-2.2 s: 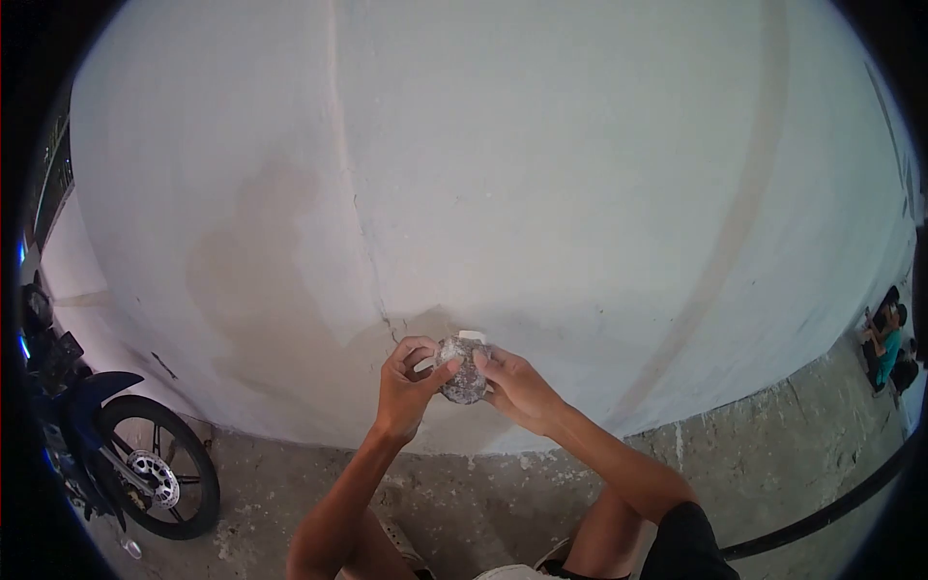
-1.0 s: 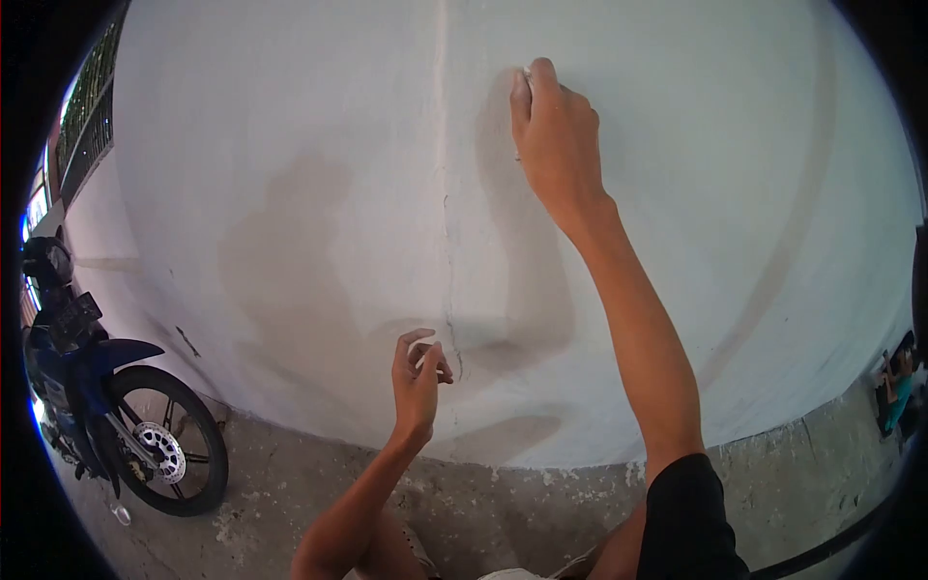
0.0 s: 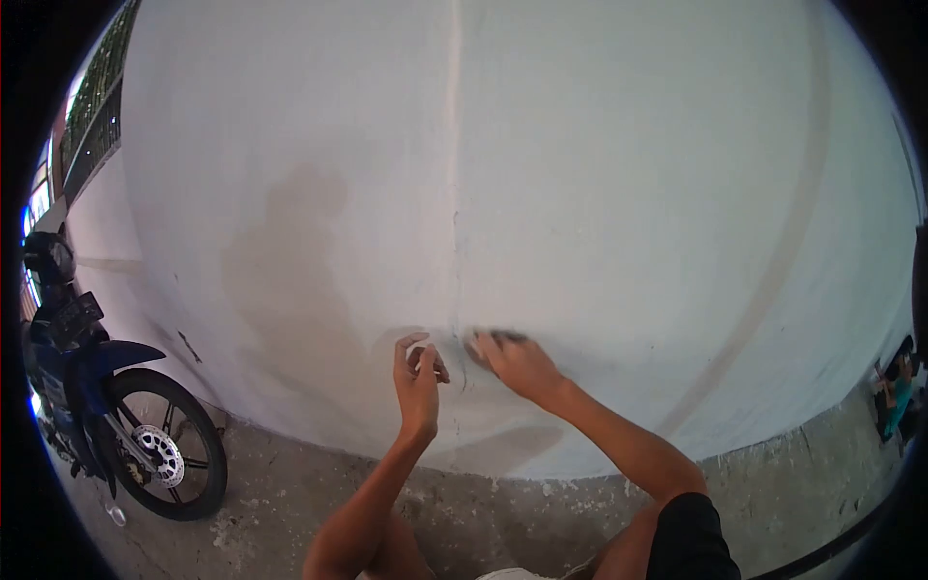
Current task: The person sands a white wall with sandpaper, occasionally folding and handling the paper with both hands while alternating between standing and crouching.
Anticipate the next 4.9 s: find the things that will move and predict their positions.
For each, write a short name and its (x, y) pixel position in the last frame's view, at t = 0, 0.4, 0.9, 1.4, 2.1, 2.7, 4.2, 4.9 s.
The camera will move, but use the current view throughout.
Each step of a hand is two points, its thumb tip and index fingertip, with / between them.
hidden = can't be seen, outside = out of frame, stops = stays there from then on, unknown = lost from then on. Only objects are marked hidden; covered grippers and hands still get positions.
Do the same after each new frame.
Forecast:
worn folded sandpaper: (484, 344) (534, 153) (522, 327) (529, 338) (578, 336) (648, 309) (540, 378) (523, 323)
right hand: (485, 337)/(487, 321) (528, 135)/(537, 141) (517, 338)/(522, 329) (528, 352)/(517, 327) (575, 341)/(579, 332) (641, 308)/(648, 308) (534, 388)/(538, 375) (519, 331)/(527, 324)

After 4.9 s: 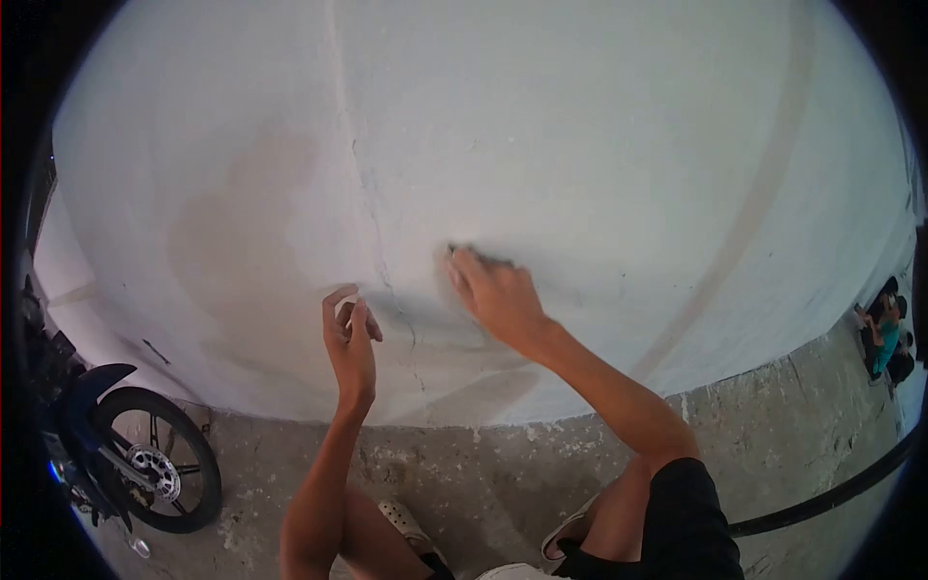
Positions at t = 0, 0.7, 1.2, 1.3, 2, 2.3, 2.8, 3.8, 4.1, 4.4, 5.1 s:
worn folded sandpaper: (460, 261) (469, 192) (458, 171) (475, 107) (422, 88) (412, 276) (657, 118) (625, 195) (666, 160) (703, 166) (738, 166)
left hand: (360, 302)/(360, 292) (338, 242)/(340, 234) (257, 147)/(273, 128) (258, 141)/(278, 121) (262, 140)/(289, 112) (301, 138)/(329, 112) (357, 145)/(379, 126) (380, 140)/(372, 125) (373, 144)/(367, 129) (376, 150)/(370, 132) (385, 147)/(376, 128)
right hand: (456, 271)/(464, 262) (458, 196)/(468, 192) (452, 167)/(460, 162) (458, 103)/(466, 106) (414, 91)/(422, 92) (412, 292)/(411, 279) (661, 93)/(664, 102) (618, 188)/(623, 186) (660, 155)/(662, 151) (704, 152)/(704, 155) (737, 146)/(734, 151)

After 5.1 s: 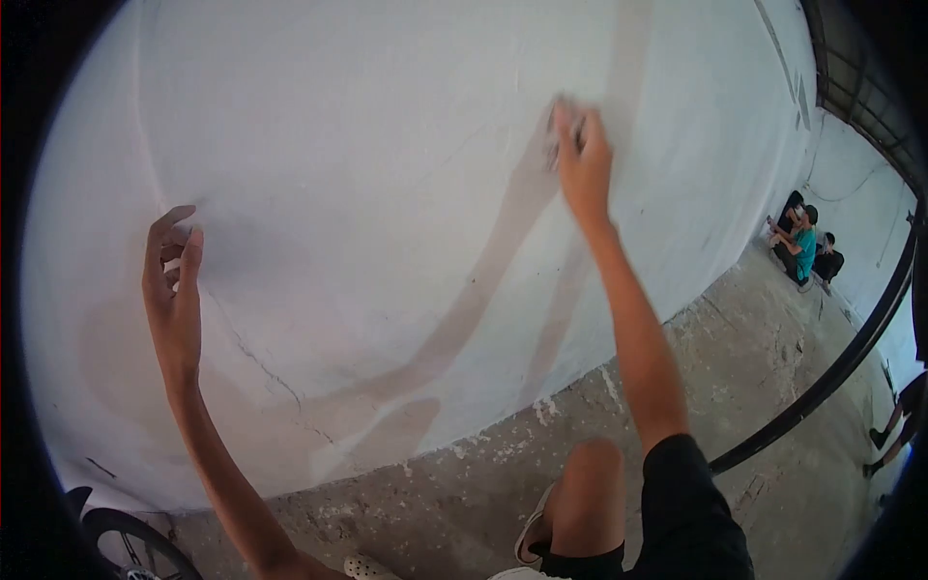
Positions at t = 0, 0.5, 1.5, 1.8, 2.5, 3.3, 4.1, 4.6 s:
worn folded sandpaper: (566, 135) (566, 155) (524, 262) (519, 252) (584, 319) (385, 257) (410, 328) (416, 244)
left hand: (194, 232)/(189, 213) (200, 235)/(196, 216) (199, 235)/(193, 213) (199, 230)/(195, 209) (589, 294)/(584, 290) (340, 269)/(395, 215) (402, 348)/(428, 324) (405, 267)/(444, 238)
right hand: (558, 115)/(559, 121) (562, 145)/(561, 143) (522, 268)/(521, 258) (513, 251)/(515, 243) (604, 298)/(593, 297) (525, 274)/(507, 280) (549, 278)/(534, 295) (637, 251)/(609, 272)

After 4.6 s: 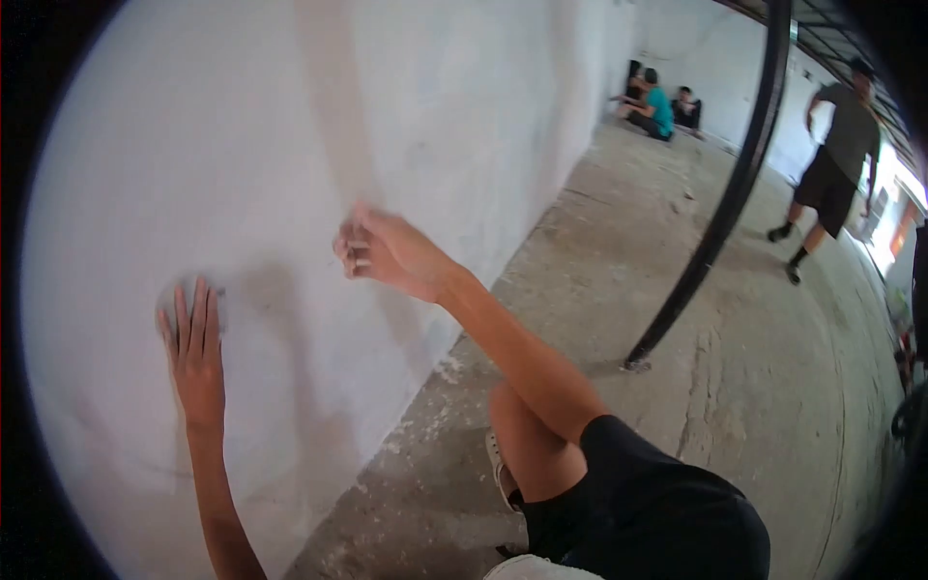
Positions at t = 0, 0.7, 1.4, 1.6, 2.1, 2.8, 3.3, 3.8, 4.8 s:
worn folded sandpaper: (196, 307) (250, 252) (207, 284) (284, 374) (272, 419) (265, 414) (276, 422) (274, 420) (255, 375)
left hand: (203, 330)/(210, 290) (354, 294)/(369, 262) (197, 321)/(204, 278) (292, 399)/(301, 379) (250, 414)/(241, 396) (262, 432)/(265, 433) (274, 434)/(262, 432) (269, 431)/(242, 420) (257, 423)/(236, 409)
right hand: (359, 203)/(346, 239) (843, 513)/(818, 505) (308, 278)/(310, 287) (304, 287)/(308, 295) (275, 387)/(280, 405) (270, 397)/(261, 391) (272, 415)/(268, 406) (276, 406)/(279, 399) (247, 366)/(253, 366)

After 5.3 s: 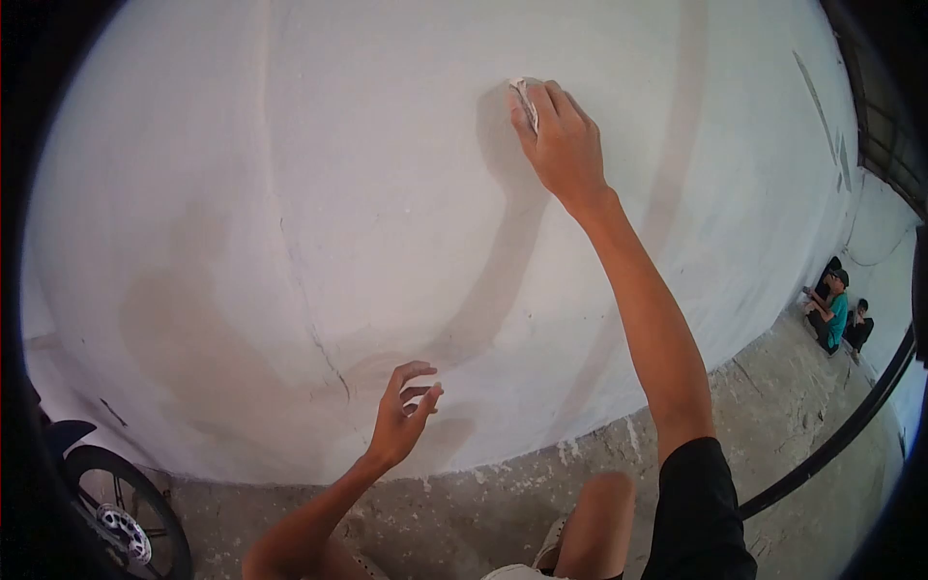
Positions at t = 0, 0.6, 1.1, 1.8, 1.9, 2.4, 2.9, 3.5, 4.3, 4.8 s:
worn folded sandpaper: (529, 106) (511, 138) (508, 224) (513, 225) (515, 207) (516, 152) (518, 26) (497, 326) (488, 356) (490, 324)
left hand: (439, 390)/(426, 367) (450, 401)/(444, 379) (448, 399)/(447, 381) (459, 392)/(459, 379) (459, 394)/(460, 380) (449, 389)/(450, 375) (451, 396)/(451, 380) (447, 401)/(446, 385) (434, 397)/(434, 382) (435, 400)/(435, 386)
right hand: (516, 104)/(525, 98) (499, 137)/(512, 143) (493, 225)/(503, 220) (498, 233)/(511, 213) (493, 208)/(506, 190) (501, 163)/(512, 148) (499, 28)/(516, 36) (491, 332)/(499, 325) (483, 365)/(486, 356) (490, 335)/(494, 327)

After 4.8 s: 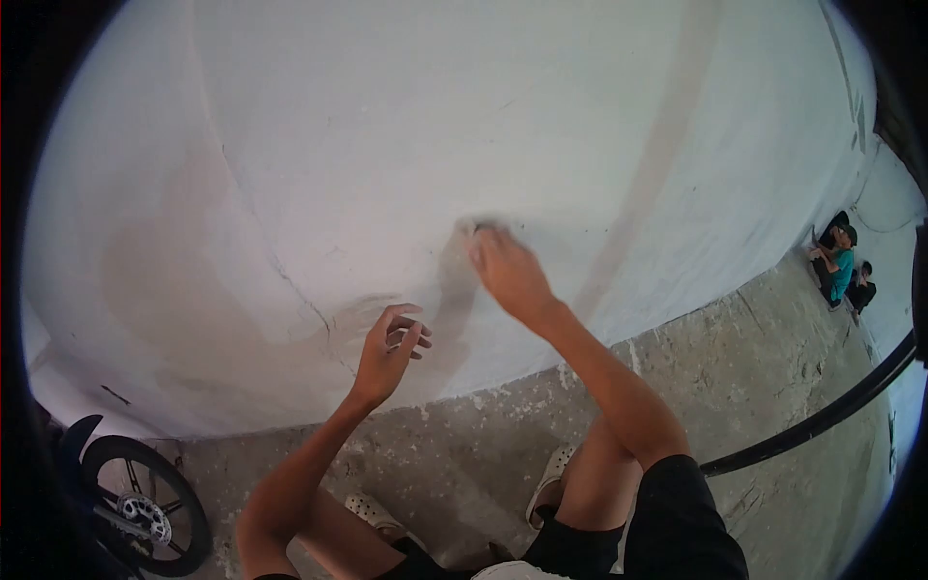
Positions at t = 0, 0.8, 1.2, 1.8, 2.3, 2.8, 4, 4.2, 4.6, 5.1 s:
worn folded sandpaper: (477, 238) (470, 313) (467, 298) (435, 304) (422, 302) (435, 298) (463, 331) (475, 286) (492, 289) (508, 266)
left hand: (418, 328)/(418, 312) (419, 327)/(418, 310) (418, 326)/(418, 311) (407, 320)/(411, 310) (387, 321)/(390, 310) (390, 322)/(394, 311) (399, 316)/(402, 307) (399, 319)/(402, 309) (401, 315)/(405, 307) (411, 312)/(407, 301)
right hand: (477, 251)/(481, 240) (467, 324)/(467, 318) (468, 303)/(467, 295) (440, 318)/(444, 310) (430, 315)/(426, 302) (442, 308)/(441, 298) (455, 338)/(455, 329) (475, 294)/(476, 288) (493, 289)/(495, 281) (508, 265)/(513, 258)

